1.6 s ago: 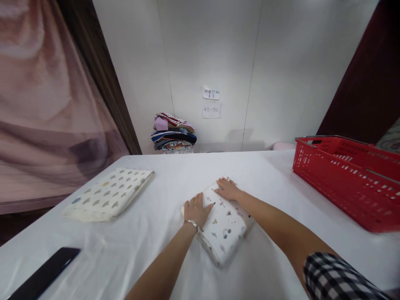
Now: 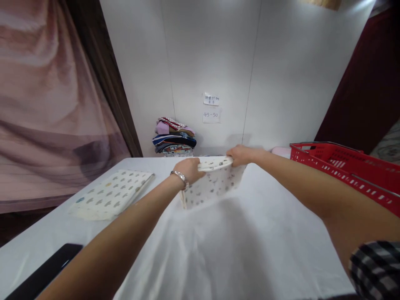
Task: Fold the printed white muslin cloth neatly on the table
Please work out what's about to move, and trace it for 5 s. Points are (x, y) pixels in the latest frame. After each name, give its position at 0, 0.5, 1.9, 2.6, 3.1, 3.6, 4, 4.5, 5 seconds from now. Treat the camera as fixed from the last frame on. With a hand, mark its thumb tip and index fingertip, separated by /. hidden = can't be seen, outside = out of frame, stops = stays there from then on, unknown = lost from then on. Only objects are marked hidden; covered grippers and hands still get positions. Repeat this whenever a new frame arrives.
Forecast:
white printed muslin cloth: (212, 181) (210, 205) (212, 209) stops
left hand: (204, 173)/(199, 167) (195, 229)/(200, 227) (209, 229)/(209, 226) (204, 233)/(208, 228) (208, 232)/(209, 225) (205, 230)/(200, 217) (206, 226)/(201, 216) (202, 217)/(194, 206) (202, 204)/(193, 195)
right hand: (233, 166)/(230, 162) (239, 218)/(232, 217) (224, 228)/(221, 226) (225, 227)/(222, 225) (225, 232)/(219, 228) (219, 210)/(215, 209) (233, 210)/(230, 201) (215, 198)/(215, 187) unknown

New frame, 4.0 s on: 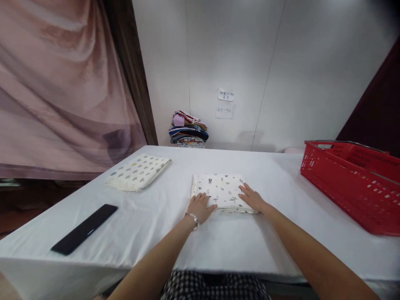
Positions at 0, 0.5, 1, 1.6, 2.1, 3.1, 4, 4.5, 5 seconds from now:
left hand: (216, 204)/(211, 197) (213, 197)/(205, 188) (213, 187)/(205, 179) (193, 192)/(194, 192) (199, 188)/(194, 190) (196, 188)/(193, 190) (198, 186)/(193, 187) (196, 197)/(191, 194) (194, 202)/(191, 208)
right hand: (241, 195)/(239, 188) (225, 182)/(226, 174) unknown

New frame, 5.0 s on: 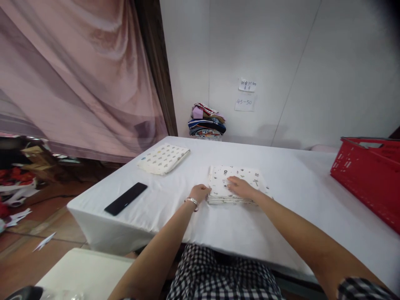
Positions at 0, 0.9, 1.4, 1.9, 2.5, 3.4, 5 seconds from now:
left hand: (210, 189)/(207, 194) (211, 189)/(208, 190) (225, 191)/(222, 183) (230, 183)/(224, 174) (231, 175)/(224, 167) (226, 174)/(218, 167) (212, 201)/(211, 187)
right hand: (229, 185)/(228, 179) (222, 205)/(217, 193) (240, 205)/(235, 194) (256, 186)/(253, 179) unknown

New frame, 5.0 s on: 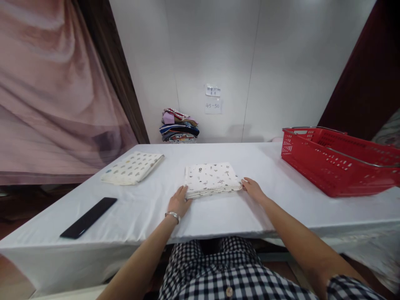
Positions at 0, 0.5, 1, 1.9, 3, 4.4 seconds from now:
left hand: (189, 198)/(187, 187) (187, 200)/(186, 189) (184, 198)/(184, 195) (190, 189)/(186, 195) (186, 190)/(183, 185) (201, 176)/(195, 171)

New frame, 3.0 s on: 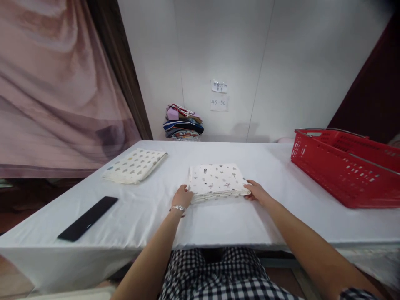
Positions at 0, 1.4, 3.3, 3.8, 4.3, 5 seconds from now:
left hand: (190, 192)/(187, 186) (206, 178)/(199, 171) (195, 183)/(189, 184) (197, 183)/(187, 180) (199, 188)/(189, 184) (200, 187)/(190, 183)
right hand: (243, 185)/(246, 181) (223, 176)/(224, 169) unknown

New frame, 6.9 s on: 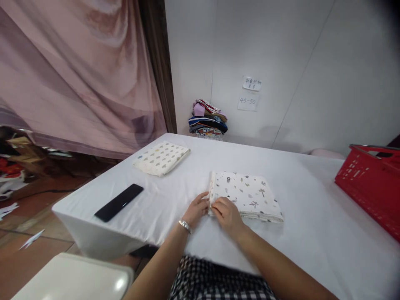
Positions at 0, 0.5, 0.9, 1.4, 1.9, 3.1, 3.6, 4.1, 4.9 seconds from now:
white printed muslin cloth: (243, 196) (242, 195) (238, 196) (239, 195) (241, 195) (242, 195) (250, 188) (242, 214) (238, 195)
left hand: (212, 201)/(210, 193) (213, 201)/(209, 194) (213, 201)/(208, 192) (212, 199)/(208, 192) (212, 201)/(209, 188) (206, 212)/(217, 201) (216, 184)/(216, 174) (215, 178)/(215, 183) (218, 169)/(214, 172)
right hand: (213, 208)/(210, 211) (236, 199)/(231, 200) (266, 214)/(262, 203) (272, 202)/(272, 195) (281, 208)/(281, 199) (280, 217)/(273, 205) (291, 195)/(288, 182) (266, 186)/(266, 189) (260, 174)/(263, 172)

